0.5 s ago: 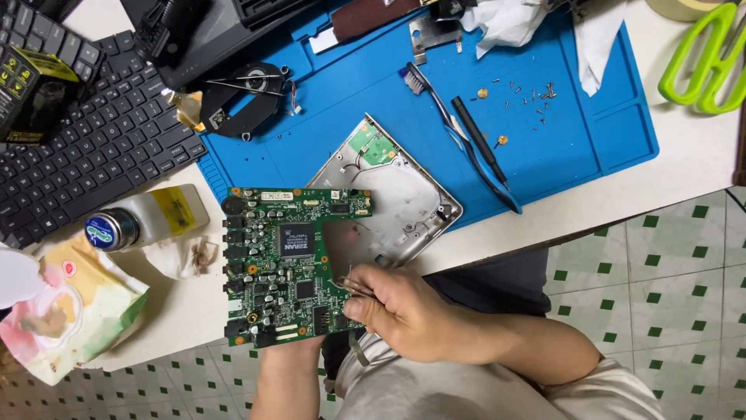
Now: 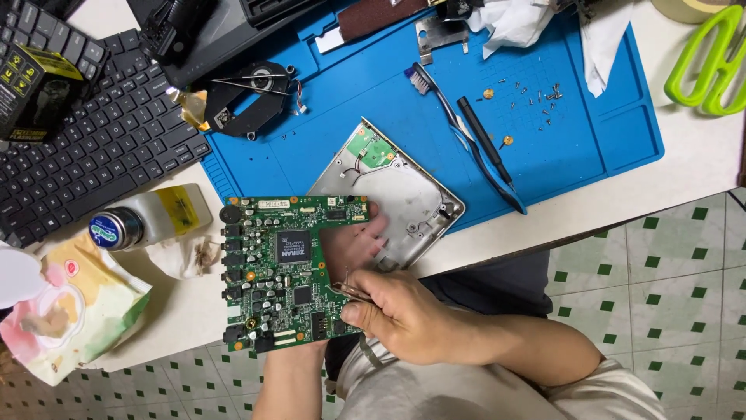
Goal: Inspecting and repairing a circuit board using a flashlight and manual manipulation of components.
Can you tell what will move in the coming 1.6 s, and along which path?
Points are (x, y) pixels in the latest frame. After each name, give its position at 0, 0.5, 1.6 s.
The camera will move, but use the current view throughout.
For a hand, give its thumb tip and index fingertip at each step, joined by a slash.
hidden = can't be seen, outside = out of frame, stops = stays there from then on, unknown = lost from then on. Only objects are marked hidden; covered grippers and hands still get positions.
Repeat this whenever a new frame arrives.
left hand: (353, 223)/(357, 214) (333, 248)/(341, 227) (313, 219)/(344, 192)

